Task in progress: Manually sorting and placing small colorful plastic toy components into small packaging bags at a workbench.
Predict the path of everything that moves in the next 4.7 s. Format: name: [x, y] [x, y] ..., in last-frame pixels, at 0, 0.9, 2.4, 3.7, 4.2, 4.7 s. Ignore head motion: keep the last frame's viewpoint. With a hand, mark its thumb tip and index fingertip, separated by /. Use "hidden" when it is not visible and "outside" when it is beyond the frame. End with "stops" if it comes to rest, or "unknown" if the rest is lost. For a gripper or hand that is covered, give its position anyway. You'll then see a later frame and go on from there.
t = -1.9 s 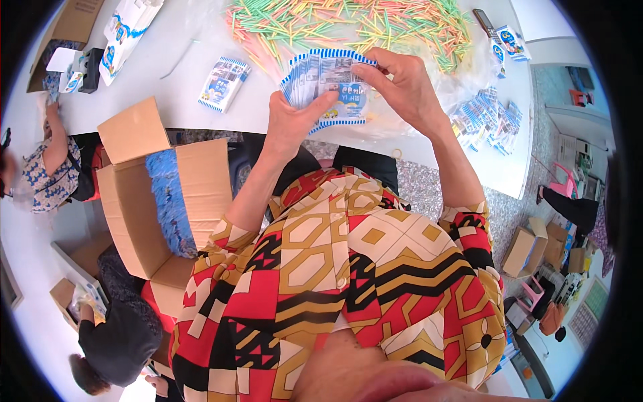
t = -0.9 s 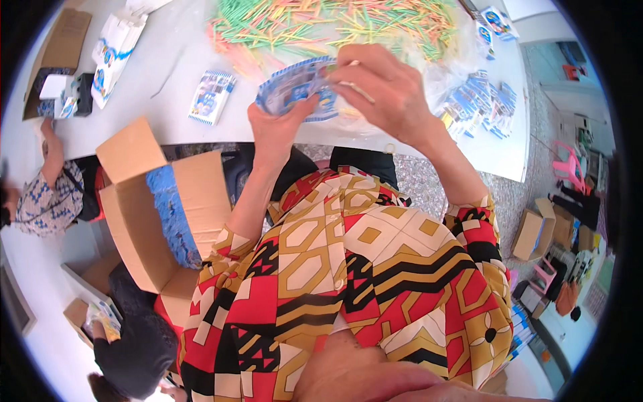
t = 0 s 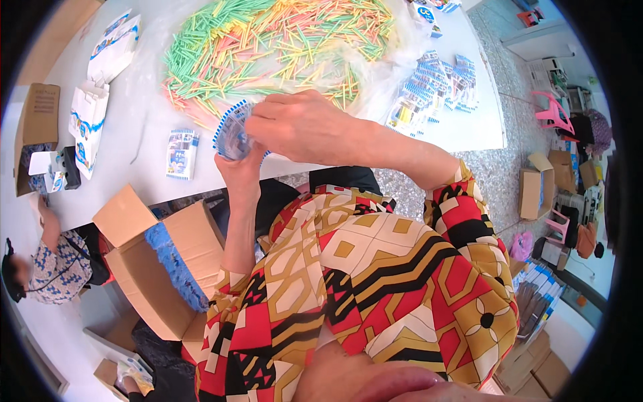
stack of blue-and-white packaging bags: [235, 131] [248, 125] [248, 128] [269, 93] [273, 87] [275, 86]
small blue-and-white packaging bag: hidden [266, 122] [278, 126] [307, 92] [295, 80] [294, 77]
left hand: [263, 139]/[249, 120] [277, 131]/[262, 111] [272, 135]/[243, 108] [291, 103]/[264, 74] [299, 95]/[286, 78] [297, 95]/[288, 83]
right hand: [266, 139]/[265, 131] [366, 41]/[353, 33] [354, 13]/[359, 10] [320, 48]/[330, 42] [330, 36]/[341, 32] [311, 39]/[310, 28]

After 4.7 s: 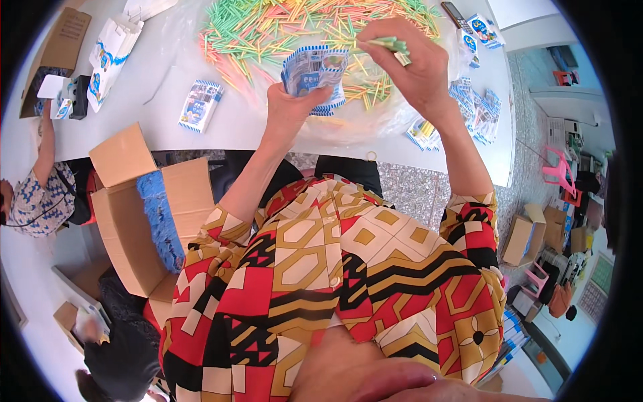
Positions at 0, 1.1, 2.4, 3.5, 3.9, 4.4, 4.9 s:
stack of blue-and-white packaging bags: [307, 75] [312, 77] [312, 79] [343, 94] [331, 93] [325, 89] [323, 92]
small blue-and-white packaging bag: [333, 74] [337, 75] [430, 127] [442, 119] [449, 115] stops
bunch of colorful plastic sticks: [390, 46] [342, 60] hidden hidden hidden hidden hidden
left hand: [328, 91]/[322, 76] [333, 93]/[329, 78] [324, 84]/[317, 67] [353, 104]/[349, 92] [344, 98]/[342, 88] [340, 98]/[336, 85] [338, 104]/[336, 87]
right hand: [364, 44]/[367, 32] [355, 39]/[344, 38] [445, 128]/[446, 124] [395, 94]/[399, 83] [365, 84]/[369, 82] [369, 83]/[367, 76] [364, 88]/[361, 83]

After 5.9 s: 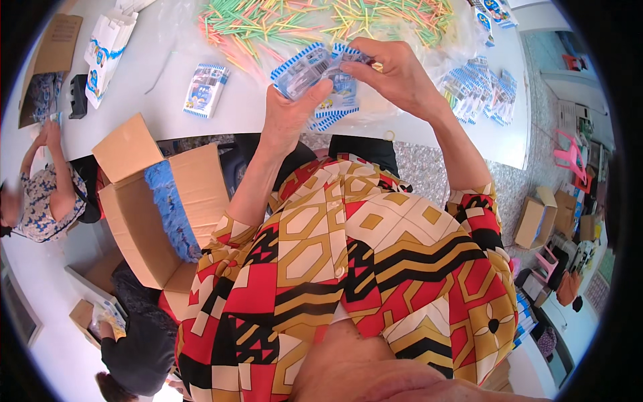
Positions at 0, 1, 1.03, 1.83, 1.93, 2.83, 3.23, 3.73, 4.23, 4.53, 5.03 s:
stack of blue-and-white packaging bags: [303, 76] [295, 76] [293, 78] [294, 79] [294, 74] [285, 79] [287, 80] [286, 80] [278, 80] [280, 77] [284, 74]
small blue-and-white packaging bag: [345, 78] [333, 84] [333, 85] [330, 97] [330, 94] [321, 74] [324, 75] [324, 76] [316, 74] [318, 70] [324, 70]
bunch of colorful plastic sticks: hidden hidden hidden hidden hidden hidden hidden outside outside outside [384, 2]
left hand: [329, 86]/[323, 63] [332, 84]/[320, 62] [330, 86]/[319, 65] [323, 90]/[314, 73] [324, 89]/[316, 71] [317, 89]/[302, 65] [319, 91]/[304, 68] [320, 91]/[305, 66] [313, 90]/[297, 67] [315, 86]/[299, 62] [316, 84]/[305, 64]
right hand: [346, 68]/[344, 60] [353, 71]/[346, 60] [352, 72]/[345, 62] [340, 90]/[337, 81] [342, 89]/[340, 82] [410, 5]/outside [409, 7]/[408, 1] [434, 4]/[436, 3] outside/[430, 1] [373, 0]/outside [369, 11]/[368, 6]

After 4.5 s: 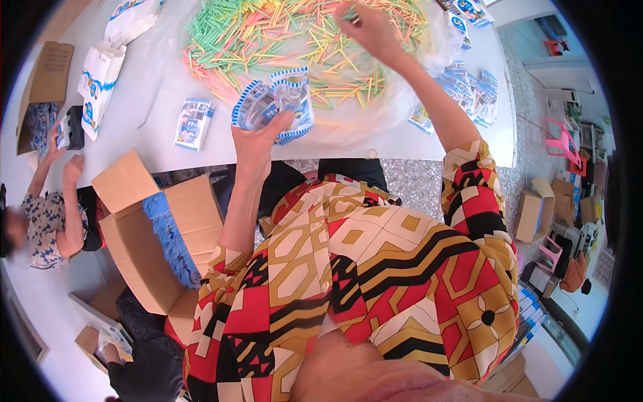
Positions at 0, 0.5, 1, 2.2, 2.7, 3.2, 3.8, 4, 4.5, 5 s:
stack of blue-and-white packaging bags: [258, 108] [262, 104] [279, 96] [277, 83] [279, 81] [279, 85] [280, 88] [279, 88] [276, 88] [232, 92]
small blue-and-white packaging bag: [293, 97] [299, 97] [315, 87] [307, 74] [311, 71] [313, 74] [315, 79] [313, 80] [313, 83] [264, 77]
bunch of colorful plastic sticks: [351, 17] [353, 21] [361, 60] [331, 47] [343, 25] [327, 41] [319, 62] hidden hidden hidden
left hand: [291, 113]/[275, 91] [292, 111]/[281, 92] [310, 106]/[297, 85] [301, 90]/[289, 72] [301, 84]/[298, 74] [305, 92]/[296, 77] [305, 95]/[299, 81] [304, 93]/[299, 81] [304, 94]/[297, 78] [264, 92]/[249, 76]
right hand: [343, 21]/[344, 16] [339, 32]/[338, 27] [333, 59]/[329, 46] [320, 56]/[313, 45] [332, 34]/[321, 27] [322, 45]/[309, 45] [317, 37]/[304, 40] [343, 17]/[309, 29] [304, 37]/[283, 40] [345, 82]/[344, 76]

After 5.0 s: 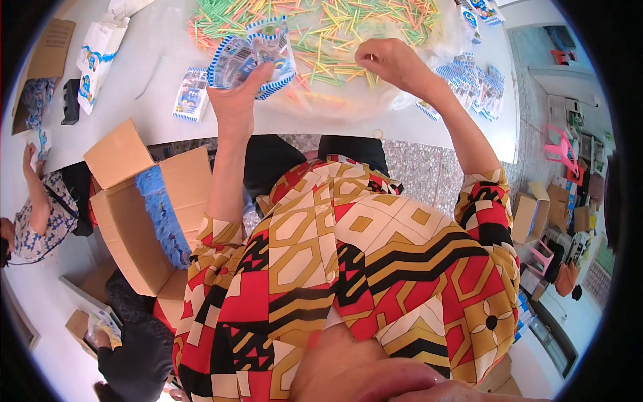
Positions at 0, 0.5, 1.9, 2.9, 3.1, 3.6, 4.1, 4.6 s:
stack of blue-and-white packaging bags: [235, 63] [254, 65] [276, 70] [286, 69] [280, 67] [275, 69] [304, 73] [309, 72]
small blue-and-white packaging bag: [272, 48] [292, 52] [303, 76] [364, 39] [375, 67] [431, 69] [449, 108] [456, 92]
left hand: [271, 65]/[255, 47] [287, 71]/[271, 50] [305, 77]/[298, 60] [288, 60]/[293, 51] [271, 55]/[277, 49] [268, 53]/[269, 45] [296, 57]/[294, 47] [308, 61]/[311, 55]
right hand: [360, 61]/[360, 55] [354, 76]/[342, 66] [340, 28]/[330, 19] [380, 43]/[375, 42] [380, 62]/[376, 55] [425, 77]/[419, 68] [441, 105]/[443, 98] [428, 103]/[429, 93]

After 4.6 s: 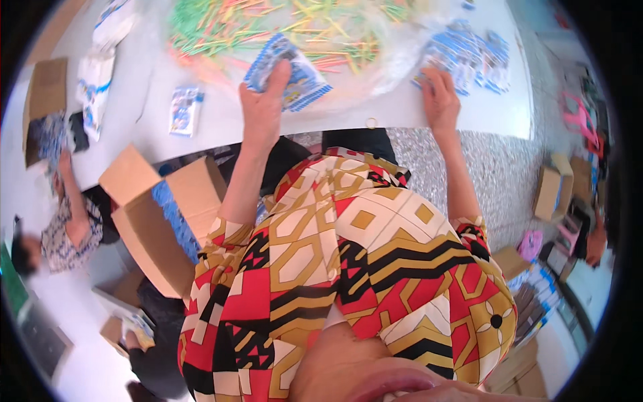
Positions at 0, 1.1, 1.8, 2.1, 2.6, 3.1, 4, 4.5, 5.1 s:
stack of blue-and-white packaging bags: [286, 73] [239, 88] [232, 93] [229, 96] [231, 97] [241, 101] [232, 93] [243, 78] [239, 81]
left hand: [281, 64]/[286, 56] [250, 88]/[249, 74] [253, 94]/[243, 75] [253, 95]/[239, 74] [258, 94]/[244, 75] [265, 101]/[251, 80] [267, 95]/[249, 77] [271, 78]/[260, 62] [259, 83]/[242, 64]
right hand: [423, 82]/[422, 72] [258, 61]/[259, 58] [256, 67]/[244, 57] [253, 63]/[233, 47] [265, 66]/[252, 58] [281, 92]/[272, 83] [264, 95]/[258, 91] [284, 65]/[274, 56] [292, 2]/outside

